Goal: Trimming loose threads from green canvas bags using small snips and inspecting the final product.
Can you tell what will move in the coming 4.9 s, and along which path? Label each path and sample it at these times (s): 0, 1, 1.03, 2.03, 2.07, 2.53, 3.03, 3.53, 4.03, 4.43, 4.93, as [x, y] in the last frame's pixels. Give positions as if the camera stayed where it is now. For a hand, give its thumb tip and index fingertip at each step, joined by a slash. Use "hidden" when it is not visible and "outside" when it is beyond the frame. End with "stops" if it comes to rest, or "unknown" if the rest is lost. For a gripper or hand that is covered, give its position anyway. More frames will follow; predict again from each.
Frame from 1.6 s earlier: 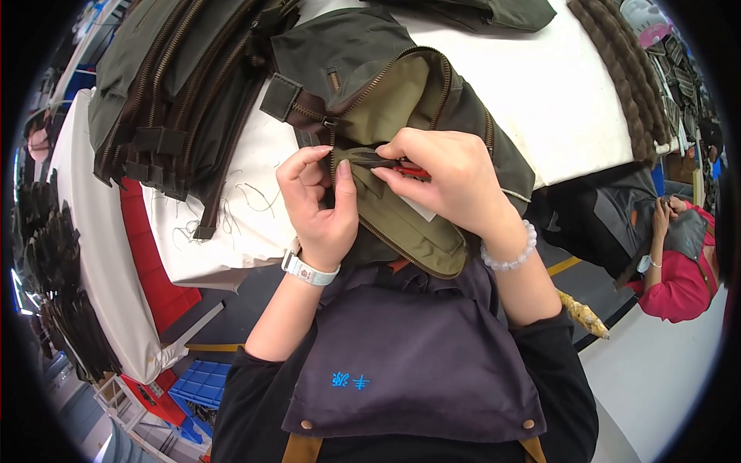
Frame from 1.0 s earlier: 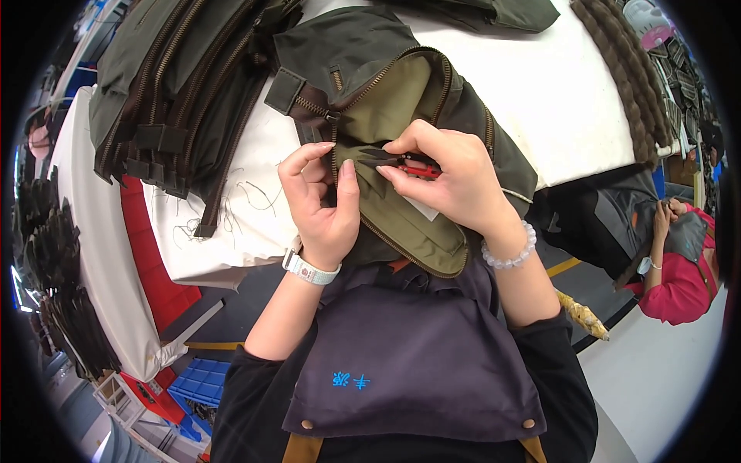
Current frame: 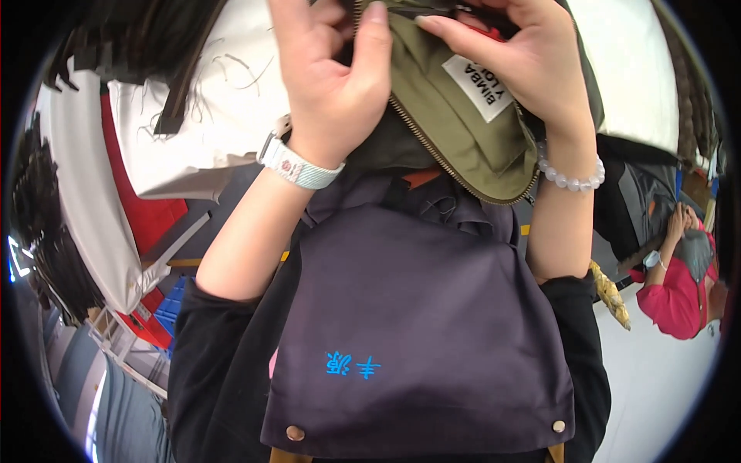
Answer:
red-handled thread snips: [463, 19] [459, 43] [459, 42] [439, 51] [439, 51] [431, 49] [455, 50] [565, 74] [465, 57] [441, 52] [440, 53]
green canvas zipper bag: [446, 93] outside outside outside outside outside outside outside outside stops
left hand: [374, 13]/outside [379, 38]/outside [379, 39]/outside [362, 24]/[363, 23] [362, 25]/[362, 22] [362, 31]/[360, 28] [333, 31]/[343, 40] [293, 37]/outside [366, 24]/outside [363, 30]/outside [360, 37]/outside
right hand: [435, 25]/[457, 2] [432, 51]/[449, 23] [432, 51]/[449, 22] [414, 58]/[435, 38] [412, 58]/[434, 38] [405, 53]/[432, 40] [427, 50]/[447, 29] [562, 80]/[536, 38] [436, 59]/[452, 31] [417, 50]/[442, 41] [417, 55]/[437, 41]

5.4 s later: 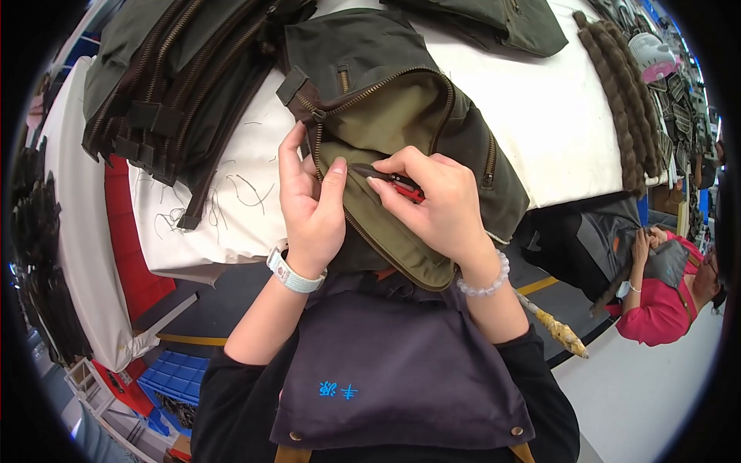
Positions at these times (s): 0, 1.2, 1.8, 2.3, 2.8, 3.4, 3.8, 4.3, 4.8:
red-handled thread snips: [394, 182] [390, 179] [394, 182] [387, 183] [390, 184] [440, 179] [537, 261] [429, 340] [505, 136]
green canvas zipper bag: [388, 139] [389, 137] [389, 137] [388, 138] [388, 138] [391, 141] [420, 153] [410, 140] [408, 133]
left hand: [339, 164]/[307, 120] [347, 159]/[308, 119] [338, 162]/[307, 121] [344, 163]/[307, 123] [337, 162]/[308, 122] [347, 155]/[311, 119] [347, 226]/[352, 187] [309, 41]/[330, 45] [315, 58]/[317, 48]
right hand: [376, 186]/[388, 173] [374, 182]/[389, 171] [375, 185]/[388, 172] [371, 182]/[388, 177] [373, 184]/[387, 175] [425, 201]/[442, 161] [505, 235]/[542, 214] [428, 335]/[436, 325] [490, 147]/[482, 108]

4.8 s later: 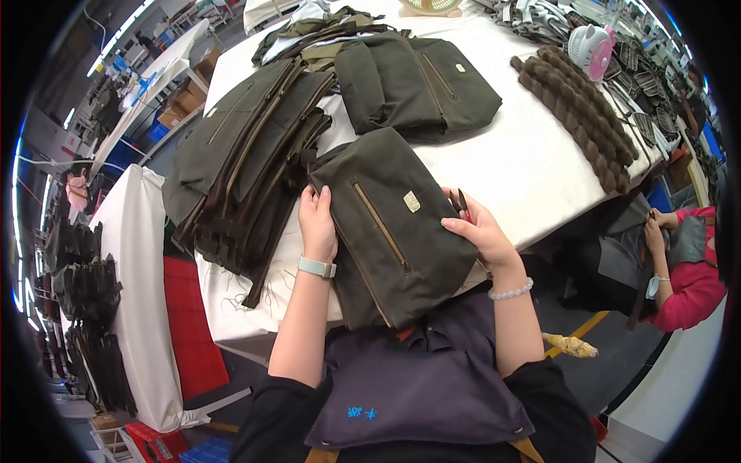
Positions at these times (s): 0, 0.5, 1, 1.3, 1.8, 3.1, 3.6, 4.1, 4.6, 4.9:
red-handled thread snips: [460, 205] [582, 156] [460, 207] [421, 223] [410, 285] stops
green canvas zipper bag: [391, 226] [462, 130] [446, 106] stops
left hand: [325, 185]/[325, 176] [326, 185]/[335, 176] [332, 187]/[339, 177] [328, 185]/[336, 176] [355, 281]/[350, 264] [363, 282]/[363, 278] [366, 284]/[368, 280] [381, 293]/[370, 282] [378, 290]/[372, 287] [376, 288]/[369, 287]
right hand: [446, 217]/[440, 190] [532, 144]/[522, 96] [434, 144]/[443, 132] [410, 226]/[415, 201] [398, 292]/[399, 274] [402, 292]/[407, 281] stops

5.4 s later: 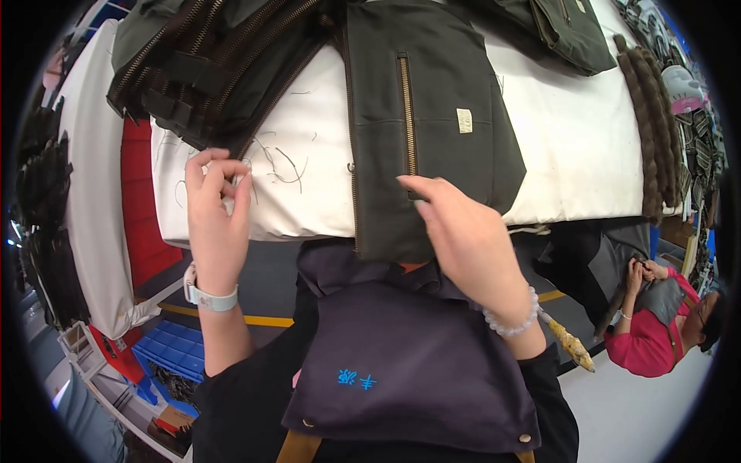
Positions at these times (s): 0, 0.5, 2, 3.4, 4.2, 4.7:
red-handled thread snips: [396, 219] [344, 221] [419, 222] [507, 205] hidden hidden
green canvas zipper bag: [428, 130] [427, 127] [433, 108] [422, 82] [393, 81] [404, 100]
left hand: [245, 181]/[246, 166] [289, 182]/[301, 153] [355, 151]/[350, 86] [314, 37]/[324, 15] [349, 190]/[340, 187] [317, 206]/[294, 175]
right hand: [418, 215]/[414, 188] [365, 228]/[368, 214] [402, 234]/[429, 208] [493, 224]/[522, 207] [491, 152]/[499, 139] [462, 143]/[480, 96]

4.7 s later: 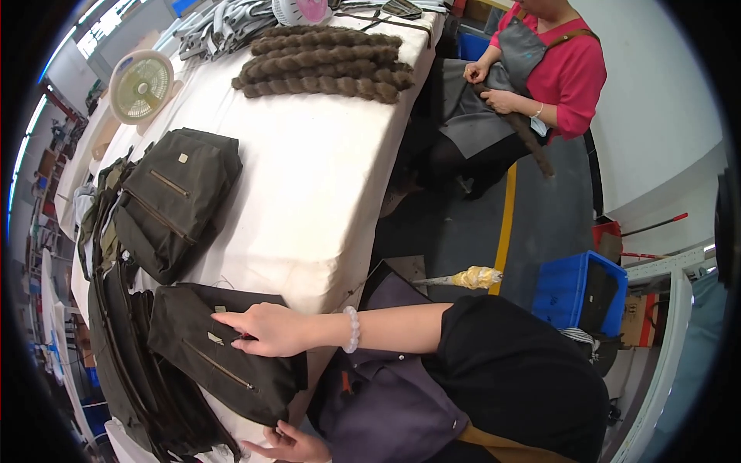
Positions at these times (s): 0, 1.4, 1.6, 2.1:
green canvas zipper bag: [226, 350] [227, 318] [226, 325] [231, 326]
left hand: [273, 422]/[252, 421] [259, 378]/[262, 376] [272, 374]/[267, 369] [283, 376]/[263, 369]
right hand: [239, 353]/[221, 319] [265, 369]/[253, 355] [278, 348]/[270, 332] [295, 372]/[285, 358]

